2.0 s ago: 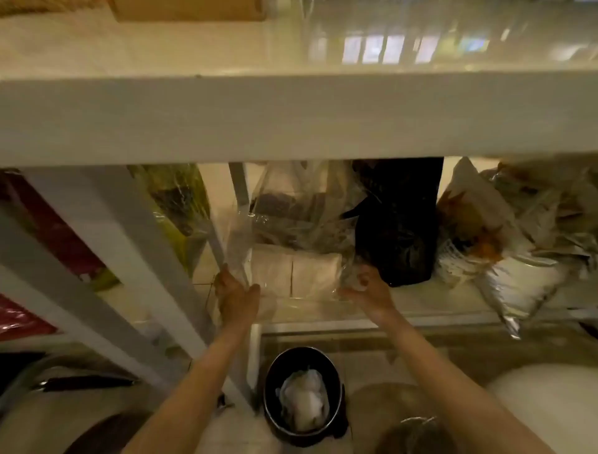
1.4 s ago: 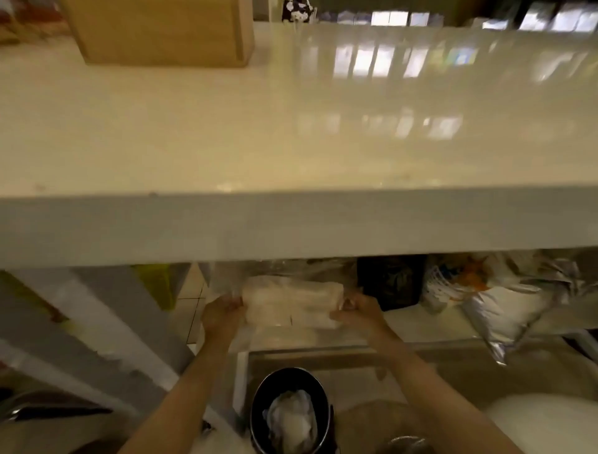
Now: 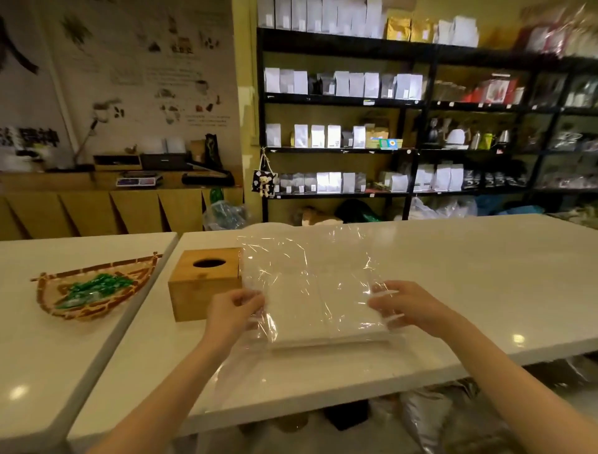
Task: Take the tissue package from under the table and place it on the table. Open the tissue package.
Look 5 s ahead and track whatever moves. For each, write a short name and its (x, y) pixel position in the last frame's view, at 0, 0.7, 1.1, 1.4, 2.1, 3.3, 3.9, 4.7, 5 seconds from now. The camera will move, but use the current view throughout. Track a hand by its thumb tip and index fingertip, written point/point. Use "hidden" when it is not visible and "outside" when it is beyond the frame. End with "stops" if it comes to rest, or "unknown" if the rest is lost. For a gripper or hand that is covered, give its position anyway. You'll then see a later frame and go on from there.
clear plastic bag: (313, 300) (315, 300) (322, 307) (327, 309) (327, 304) (321, 305) (321, 298) (325, 329) (322, 329)
stack of white tissues: (293, 307) (300, 303) (302, 307) (302, 307) (302, 306) (305, 303) (305, 297) stops
stack of white tissues: (351, 301) (345, 294) (346, 294) (346, 294) (347, 295) (349, 295) (349, 289) (338, 284) (341, 290)
left hand: (266, 297)/(267, 297) (281, 283)/(274, 276) (337, 248)/(342, 256) (339, 240)/(346, 266) (335, 257)/(327, 273) (268, 258)/(279, 266) (263, 252)/(277, 264) (305, 313)/(304, 290) (310, 319)/(302, 288)
right hand: (367, 307)/(366, 294) (362, 275)/(365, 282) (361, 270)/(367, 276) (363, 270)/(363, 269) (372, 253)/(368, 247) (300, 268)/(298, 270) (300, 253)/(296, 255) (328, 321)/(319, 325) (329, 303)/(328, 282)

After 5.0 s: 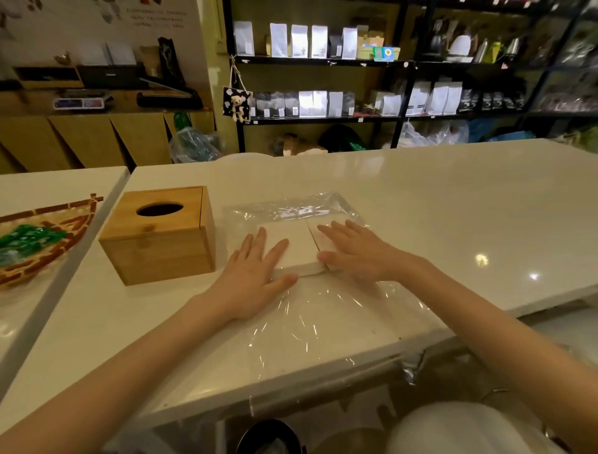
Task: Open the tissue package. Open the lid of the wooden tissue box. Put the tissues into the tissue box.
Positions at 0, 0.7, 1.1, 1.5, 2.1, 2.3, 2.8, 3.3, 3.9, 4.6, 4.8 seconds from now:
clear plastic bag: (313, 286) (307, 256) (309, 245) (309, 245) (309, 245) (309, 245) (309, 245) (309, 245) (310, 258) (312, 248) (314, 244)
stack of white tissues: (288, 248) (285, 224) (282, 226) (282, 226) (282, 226) (282, 226) (282, 226) (282, 226) (282, 226) (282, 226) (282, 220)
stack of white tissues: (336, 239) (334, 223) stops
wooden tissue box lid: (158, 211) (158, 211) (158, 211) (160, 210) (153, 191) (151, 176) (156, 172) stops
left hand: (299, 276)/(287, 236) (289, 242)/(286, 207) (181, 218)/(167, 178) (162, 235)/(161, 214) (148, 181)/(148, 189) (129, 146)/(134, 166) (108, 150)/(119, 164) (218, 184)/(223, 168) (299, 308)/(309, 269) (302, 265)/(311, 248) (302, 241)/(303, 219)
right hand: (321, 255)/(319, 227) (305, 220)/(309, 195) (176, 218)/(174, 179) (163, 235)/(167, 194) (150, 179)/(166, 203) (152, 142)/(165, 177) (174, 151)/(167, 157) (240, 159)/(231, 169) (318, 263)/(311, 261) (288, 277)/(280, 245) (271, 257)/(270, 219)

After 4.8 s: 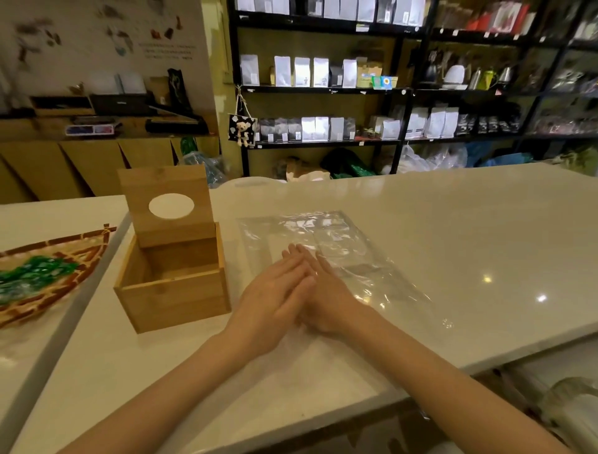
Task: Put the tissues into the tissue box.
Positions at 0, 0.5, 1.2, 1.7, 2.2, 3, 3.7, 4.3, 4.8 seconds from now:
clear plastic bag: (327, 276) (326, 284) (331, 294) (338, 290) (336, 330) (325, 284) stops
stack of white tissues: (294, 251) (302, 266) (329, 343) (338, 373) (367, 308) (187, 213) (166, 224) (175, 240) (176, 247)
left hand: (319, 277)/(318, 253) (275, 271)/(275, 262) (282, 276)/(283, 259) (270, 280)/(280, 269) (300, 276)/(298, 264) (163, 221)/(164, 192) (139, 238)/(141, 213) (139, 265)/(150, 229) (142, 265)/(164, 238)
right hand: (284, 289)/(283, 250) (285, 301)/(286, 264) (337, 407)/(312, 346) (353, 423)/(331, 382) (383, 273)/(377, 268) (214, 217)/(205, 201) (199, 227)/(183, 203) (202, 211)/(205, 214) (194, 228)/(198, 213)

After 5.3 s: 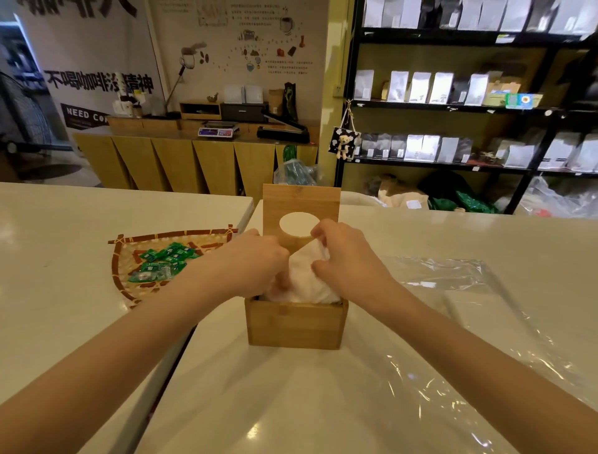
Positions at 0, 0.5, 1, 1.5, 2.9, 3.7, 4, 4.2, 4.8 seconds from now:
stack of white tissues: (304, 279) (305, 265) (301, 240) (300, 258) (299, 289) stops
left hand: (277, 275)/(299, 281) (302, 247)/(294, 234) (279, 217)/(282, 223) (276, 233)/(276, 235) (275, 277)/(264, 271) (250, 291)/(256, 280) (254, 292)/(261, 279) (280, 282)/(266, 273) (360, 273)/(322, 303)
right hand: (316, 257)/(309, 225) (323, 243)/(329, 212) (328, 220)/(328, 219) (326, 243)/(327, 244) (324, 269)/(330, 270) (331, 292)/(324, 280) (329, 290)/(325, 281) (321, 275)/(319, 267) (427, 288)/(409, 287)

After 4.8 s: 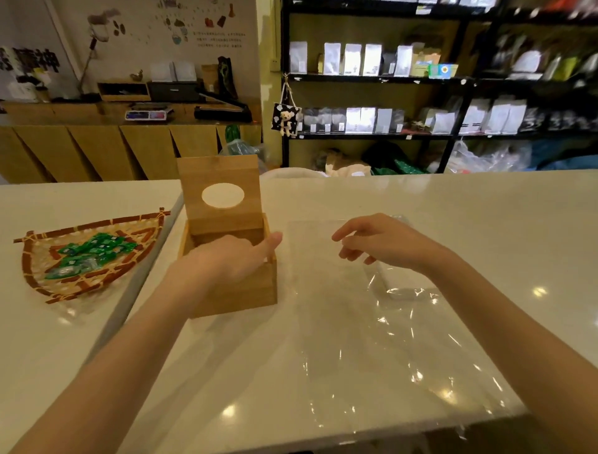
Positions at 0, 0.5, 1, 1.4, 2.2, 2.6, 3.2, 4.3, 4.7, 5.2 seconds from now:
clear plastic bag: (374, 309) (381, 300) (379, 299) (376, 297) (365, 292) (359, 283) (358, 288) (384, 305) (366, 277) (366, 277)
stack of white tissues: (406, 276) (406, 276) (406, 276) (406, 276) (401, 268) (393, 267) (424, 326) (446, 245) (321, 207) (221, 200)
left hand: (282, 233)/(256, 268) (446, 390)/(443, 327) (432, 359)/(423, 362) (441, 354)/(428, 349) (382, 221)/(379, 217) (363, 221)/(363, 231) (357, 244)/(362, 239) (376, 207)/(379, 229) (298, 228)/(295, 198) (193, 211)/(195, 179)
right hand: (343, 239)/(330, 241) (470, 290)/(453, 288) (495, 323)/(474, 325) (492, 321)/(471, 323) (379, 296)/(391, 261) (379, 287)/(383, 259) (428, 399)/(416, 329) (491, 237)/(477, 225) (347, 190)/(340, 177) (243, 192)/(233, 173)

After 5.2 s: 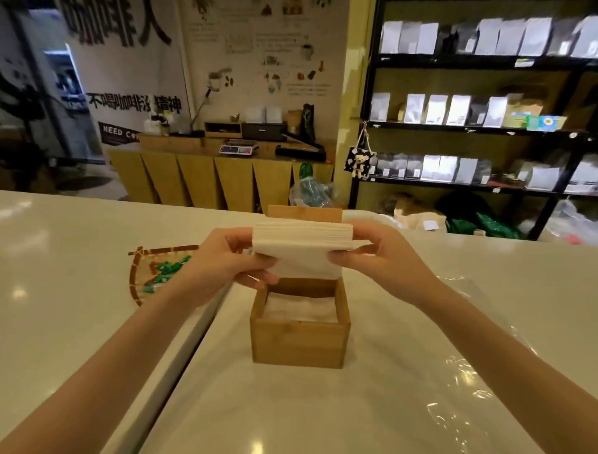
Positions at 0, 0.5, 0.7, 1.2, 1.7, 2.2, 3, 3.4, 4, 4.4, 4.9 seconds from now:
stack of white tissues: (302, 249) (311, 260) (311, 270) (303, 287) (300, 293) (302, 301) (305, 304) (304, 304) (304, 310) stops
wooden tissue box lid: (305, 214) (305, 214) (305, 214) (305, 214) (305, 214) (305, 214) (305, 214) (305, 214) (304, 246) (303, 282) (301, 292)
left hand: (278, 260)/(286, 231) (278, 272)/(296, 250) (280, 282)/(298, 260) (274, 301)/(297, 276) (293, 303)/(302, 299) (300, 290)/(303, 291) (286, 311)/(292, 295) (287, 304)/(298, 287) (288, 244)/(288, 207) (292, 295)/(303, 272) (294, 320)/(295, 284)
right hand: (327, 249)/(321, 229) (353, 241)/(327, 249) (337, 241)/(324, 256) (319, 266)/(325, 270) (319, 279)/(328, 272) (318, 287)/(328, 284) (326, 320)/(336, 306) (324, 313)/(332, 292) (335, 216)/(324, 207) (330, 300)/(315, 283) (327, 339)/(317, 304)

